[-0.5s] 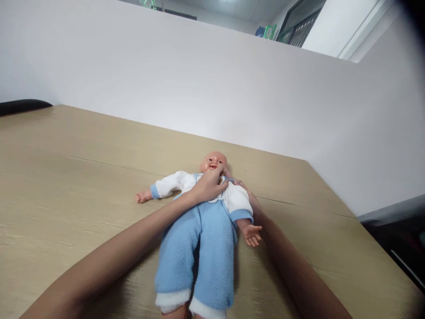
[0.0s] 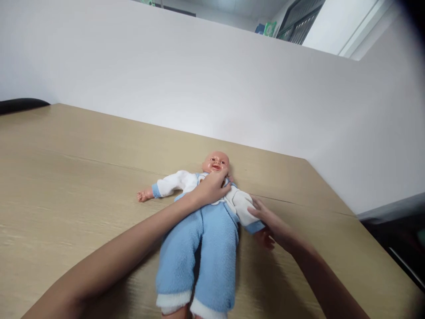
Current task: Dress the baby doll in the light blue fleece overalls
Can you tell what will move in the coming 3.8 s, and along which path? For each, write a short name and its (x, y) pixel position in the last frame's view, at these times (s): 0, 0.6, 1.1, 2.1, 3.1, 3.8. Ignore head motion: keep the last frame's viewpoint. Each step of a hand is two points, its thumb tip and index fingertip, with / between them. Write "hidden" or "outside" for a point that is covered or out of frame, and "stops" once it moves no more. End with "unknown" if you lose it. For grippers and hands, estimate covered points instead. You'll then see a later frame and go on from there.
left hand: (228, 185)/(232, 183) (228, 185)/(226, 181) (184, 202)/(184, 202) (185, 195)/(182, 201) (184, 205)/(180, 209) (179, 192)/(182, 192)
right hand: (247, 211)/(245, 198) (256, 223)/(257, 209) (237, 212)/(238, 218) (235, 209)/(237, 213) (234, 212)/(235, 218) (250, 220)/(251, 210)

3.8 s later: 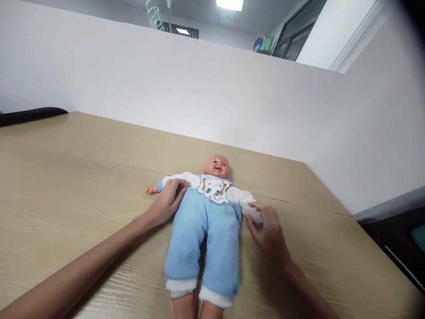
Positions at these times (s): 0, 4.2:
baby doll in light blue overalls: (209, 210) (195, 195)
left hand: (185, 187)/(188, 188) (208, 152)/(208, 159)
right hand: (249, 214)/(250, 205) (245, 235)/(257, 248)

